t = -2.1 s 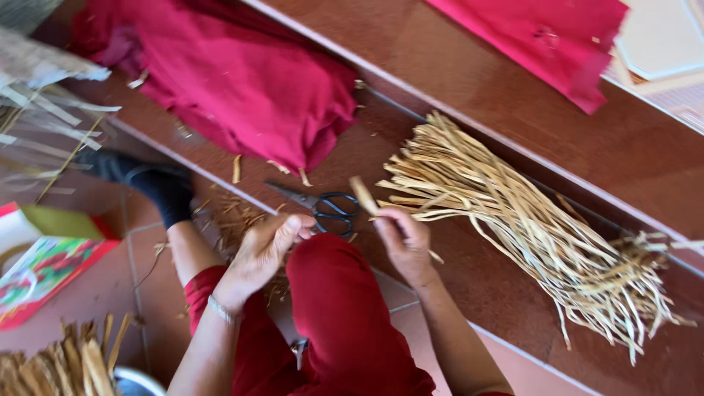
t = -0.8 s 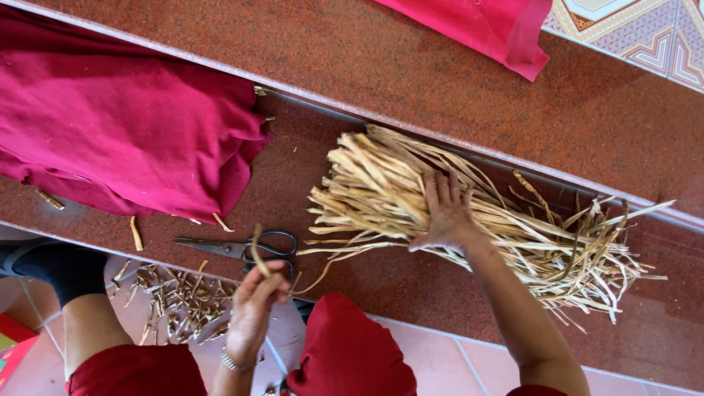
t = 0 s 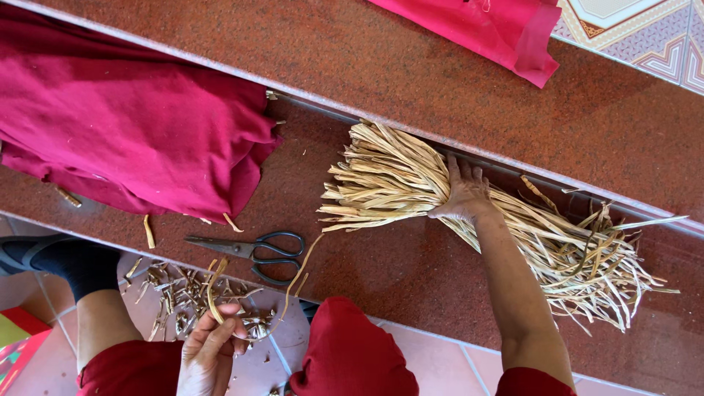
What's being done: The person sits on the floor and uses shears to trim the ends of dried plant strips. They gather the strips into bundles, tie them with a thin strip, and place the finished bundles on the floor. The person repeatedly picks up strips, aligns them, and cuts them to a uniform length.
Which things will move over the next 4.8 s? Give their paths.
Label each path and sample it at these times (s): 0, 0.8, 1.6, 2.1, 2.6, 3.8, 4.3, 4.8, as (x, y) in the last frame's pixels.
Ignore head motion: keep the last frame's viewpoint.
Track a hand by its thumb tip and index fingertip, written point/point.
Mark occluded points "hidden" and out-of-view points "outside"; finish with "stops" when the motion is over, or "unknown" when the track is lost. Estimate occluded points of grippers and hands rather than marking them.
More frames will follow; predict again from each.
large bundle of dried plant strips: (473, 215) (477, 219) (442, 216) (396, 263) (413, 240) (397, 248) stops
thin dried tying strip: (218, 315) (205, 339) (328, 261) hidden hidden hidden (368, 170) (376, 198)
left hand: (228, 324)/(234, 308) (214, 347)/(222, 328) (341, 257)/(344, 253) (322, 238)/(328, 235) (328, 247)/(335, 249) outside/(20, 192) outside (292, 256)/(304, 245)
right hand: (431, 219)/(451, 154) (439, 210)/(448, 185) (417, 226)/(414, 172) (365, 278)/(362, 244) (394, 255)/(380, 217) (347, 168)/(356, 167) (371, 160)/(372, 158) (385, 189)/(385, 189)

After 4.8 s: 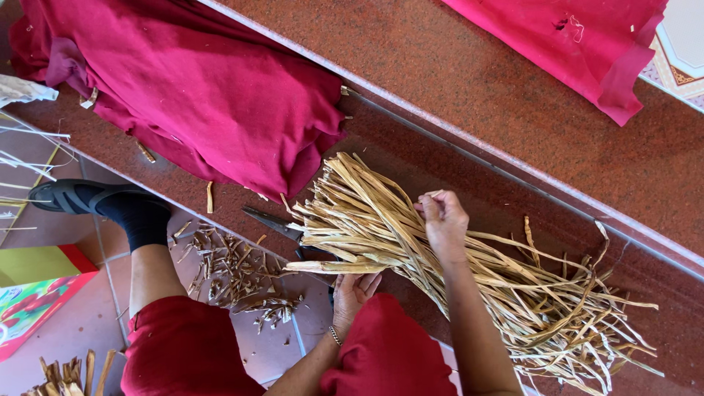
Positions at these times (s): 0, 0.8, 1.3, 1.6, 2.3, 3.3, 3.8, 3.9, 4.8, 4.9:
large bundle of dried plant strips: (435, 259) (435, 259) (449, 252) (441, 255) (438, 254) (432, 258) stops
thin dried tying strip: (419, 206) (422, 213) (406, 223) (398, 228) (404, 220) stops
left hand: (328, 245)/(341, 237) (385, 254)/(390, 245) (403, 225)/(400, 219) (404, 233)/(404, 217) (398, 224)/(399, 217) (404, 232)/(401, 235) (397, 250)/(391, 253) (397, 249)/(393, 252) (399, 218)/(394, 208) (402, 219)/(397, 214)
right hand: (428, 198)/(428, 199) (430, 211)/(430, 208) (412, 231)/(410, 224) (410, 229)/(407, 223) (413, 229)/(411, 221) (415, 211)/(416, 206) (420, 195)/(423, 195) (420, 196)/(423, 195) (412, 212)/(417, 201) (413, 211)/(418, 203)

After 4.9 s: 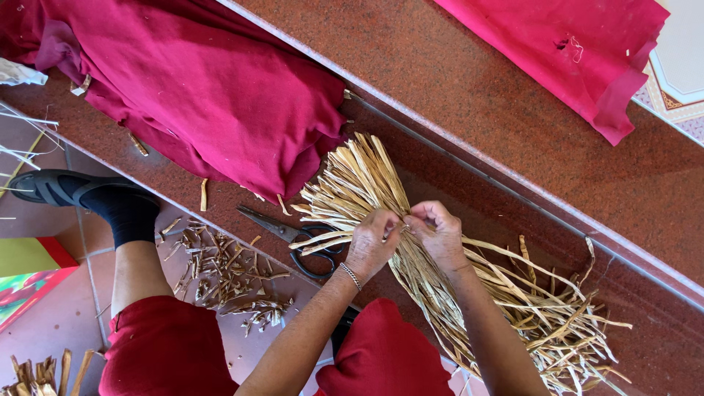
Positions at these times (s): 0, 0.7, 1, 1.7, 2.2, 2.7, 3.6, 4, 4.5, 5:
large bundle of dried plant strips: (424, 264) (424, 264) (424, 264) (424, 264) (429, 262) (551, 267) (507, 299) stops
thin dried tying strip: (403, 225) (402, 227) (404, 230) (405, 225) (400, 228) (521, 247) hidden hidden hidden hidden
black metal shears: (288, 233) (288, 233) (288, 233) (288, 233) (288, 233) (288, 233) (288, 233) (288, 233) (335, 209) (332, 217)
left hand: (396, 225)/(392, 219) (397, 229)/(398, 225) (399, 226)/(397, 225) (398, 241)/(393, 242) (370, 267)/(364, 270) (327, 295)/(324, 295) (208, 336)/(207, 337) outside (120, 385)/(95, 395) (148, 374)/(139, 370)
right hand: (408, 217)/(412, 210) (407, 233)/(407, 226) (413, 227)/(409, 230) (417, 213)/(415, 206) (400, 288)/(431, 225) (552, 272)/(545, 241) (419, 234)/(418, 228) (377, 237)/(373, 233) (355, 202)/(352, 173) (357, 221)/(361, 188)

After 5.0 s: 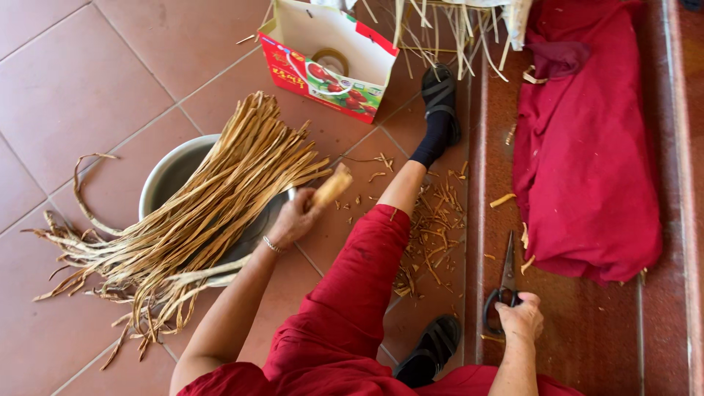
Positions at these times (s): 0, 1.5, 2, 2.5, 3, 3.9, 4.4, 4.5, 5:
black metal shears: (506, 286) (437, 325) (436, 324) (438, 326) (439, 322) (434, 319) (437, 321) stops
small bunch of dried plant strips: (280, 225) (329, 282) stops
left hand: (324, 204)/(317, 194) (404, 264)/(400, 262) (405, 267)/(401, 265) (405, 267)/(402, 265) (405, 268)/(402, 270) stops
right hand: (495, 301)/(524, 292) (431, 331)/(423, 299) (431, 330)/(423, 298) (430, 328)/(425, 301) (429, 323)/(419, 308) (429, 325)/(419, 296) (429, 323)/(416, 305) (433, 325)/(415, 307) (435, 320)/(424, 294)

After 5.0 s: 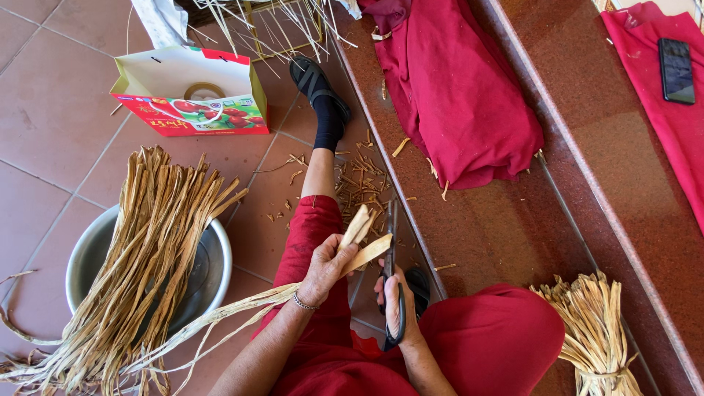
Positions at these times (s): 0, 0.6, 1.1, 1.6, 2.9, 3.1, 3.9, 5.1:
black metal shears: (391, 271) (387, 272) (388, 272) (382, 271) (380, 272) (384, 270) (406, 243) (491, 260)
small bunch of dried plant strips: (286, 291) (285, 292) (286, 292) (282, 293) (286, 293) (286, 292) (290, 294) (332, 268)
left hand: (354, 245)/(355, 246) (357, 254)/(352, 252) (357, 252)/(355, 252) (346, 244)/(354, 245) (355, 250)/(363, 258) (356, 254)/(365, 262) (368, 272)/(370, 266) (235, 254)/(244, 246)
right hand: (396, 276)/(382, 261) (392, 279)/(378, 268) (390, 280)/(377, 273) (389, 276)/(373, 266) (390, 282)/(370, 277) (392, 282)/(374, 278) (373, 266)/(387, 244) (468, 253)/(478, 248)

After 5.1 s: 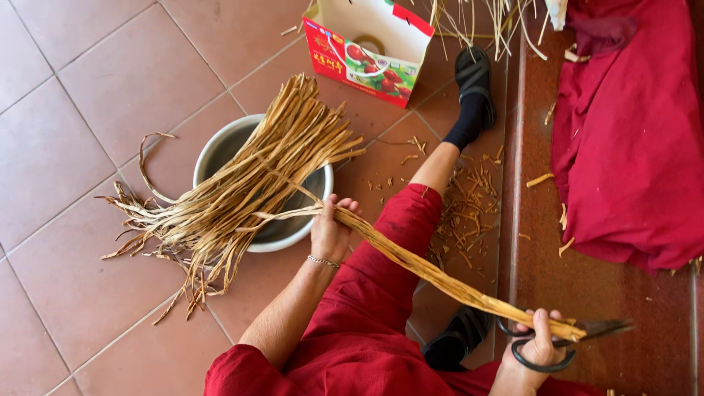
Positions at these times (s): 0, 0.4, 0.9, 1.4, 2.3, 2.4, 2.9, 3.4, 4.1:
black metal shears: (567, 333) (565, 330) (462, 285) (458, 284) (489, 291) (489, 289) (490, 295) (481, 285) (503, 287)
small bunch of dried plant strips: (401, 255) (387, 249) (387, 244) (397, 249) (398, 251) (398, 251) (394, 251) (392, 251) (405, 261)
left hand: (326, 199)/(336, 196) (357, 180)/(367, 177) (408, 212)/(411, 212) (425, 230)/(427, 232) (416, 251)/(418, 255) (415, 250)/(417, 254) (409, 249)/(409, 255) (401, 253)/(403, 259) (406, 246)/(399, 276)
right hand: (544, 313)/(556, 314) (546, 314)/(558, 320) (467, 308)/(459, 279) (450, 301)/(447, 282) (490, 309)/(466, 285) (491, 310)/(468, 282) (495, 320)/(471, 285) (497, 309)/(470, 268) (500, 308)/(493, 277)

